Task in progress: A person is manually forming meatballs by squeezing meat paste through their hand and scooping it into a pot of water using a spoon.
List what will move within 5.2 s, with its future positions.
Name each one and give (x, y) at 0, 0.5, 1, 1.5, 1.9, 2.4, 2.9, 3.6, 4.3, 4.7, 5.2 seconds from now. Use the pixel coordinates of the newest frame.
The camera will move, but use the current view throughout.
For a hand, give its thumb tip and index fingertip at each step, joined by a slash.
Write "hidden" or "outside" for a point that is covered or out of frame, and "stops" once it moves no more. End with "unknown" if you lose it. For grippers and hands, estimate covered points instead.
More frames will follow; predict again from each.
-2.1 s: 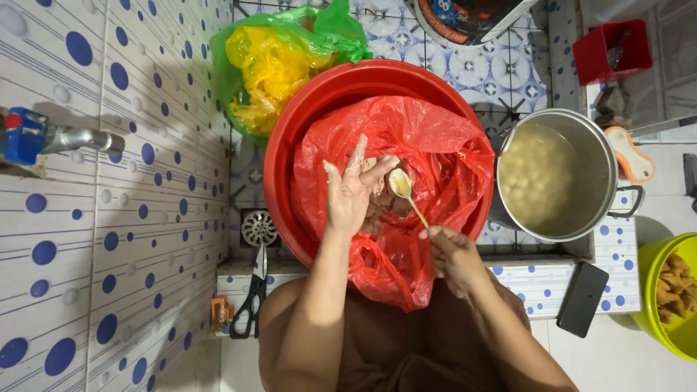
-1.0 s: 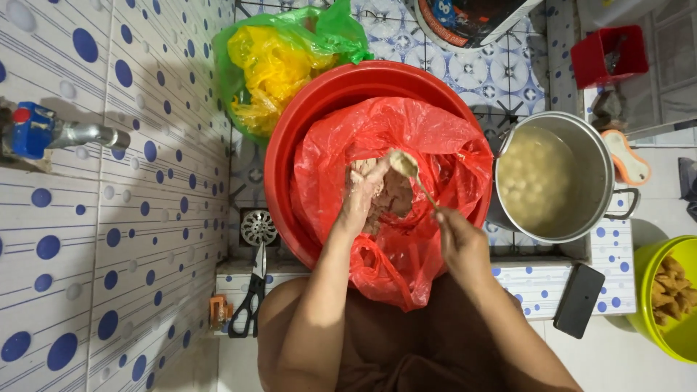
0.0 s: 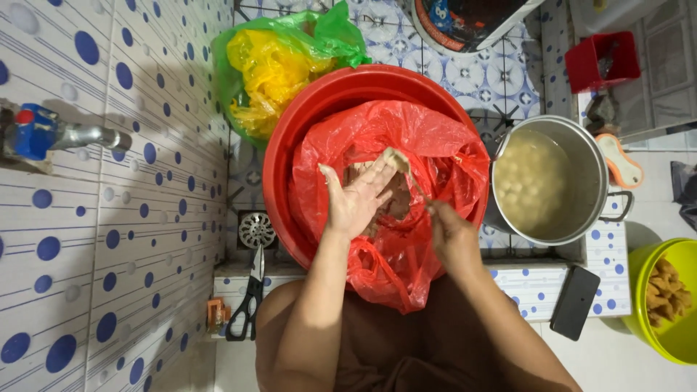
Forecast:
metal spoon: (414, 180) (427, 172) (417, 185) (404, 205) (398, 211) (389, 221) (402, 210) (390, 211) hidden hidden hidden
red plastic bag: (390, 197) (390, 197) (390, 197) (390, 197) (390, 197) (390, 197) (390, 197) (396, 195) (385, 199) (386, 184) (382, 175)
left hand: (318, 166)/(388, 149) (406, 196)/(401, 161) (379, 202)/(393, 174) (386, 199)/(407, 166) (296, 163)/(339, 130) (295, 167)/(332, 134) (285, 160)/(313, 132) (288, 160)/(311, 133) (237, 174)/(256, 141) (239, 169)/(258, 141) (243, 171)/(258, 143)
right hand: (432, 214)/(424, 207) (447, 209)/(439, 203) (441, 219)/(436, 212) (438, 234)/(431, 231) (426, 235)/(418, 243) (422, 257)/(408, 262) (422, 226)/(417, 220) (457, 136)/(457, 130) (387, 290)/(382, 234) (416, 247)/(410, 250) (454, 135)/(452, 115)

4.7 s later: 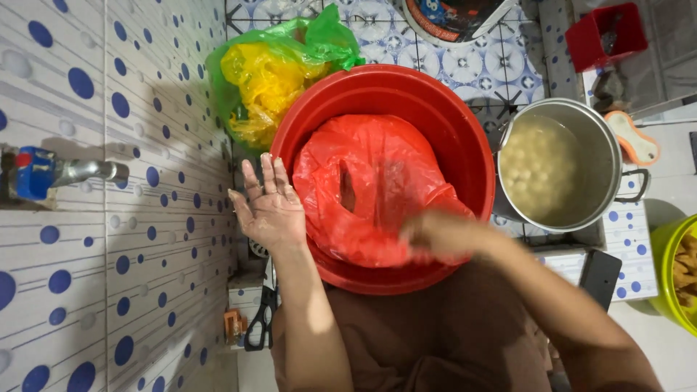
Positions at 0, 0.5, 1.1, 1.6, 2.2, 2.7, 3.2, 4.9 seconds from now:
red plastic bag: (374, 193) (372, 183) (374, 190) (376, 168) (376, 168) (376, 168) hidden hidden
left hand: (227, 193)/(244, 163) (231, 194)/(244, 165) (239, 191)/(253, 163) (287, 218)/(305, 189) (487, 197)/(533, 165) outside outside outside
right hand: (411, 252)/(406, 256) (441, 135)/(437, 115) (395, 173)/(383, 164) (570, 355)/(567, 338) (551, 360)/(550, 356) outside outside unknown

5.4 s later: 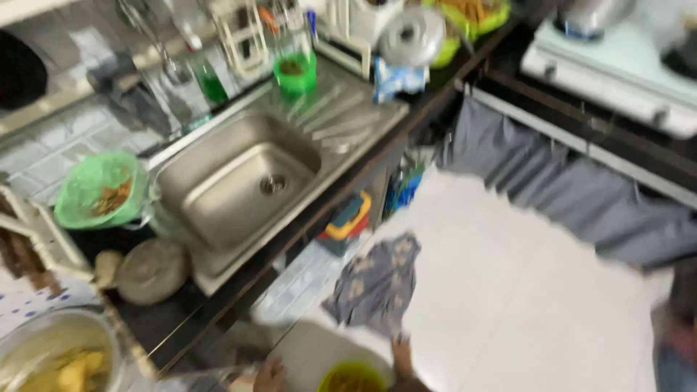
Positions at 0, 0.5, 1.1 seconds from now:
left hand: (289, 365)/(283, 350) (247, 370)/(247, 361) (203, 342)/(211, 333)

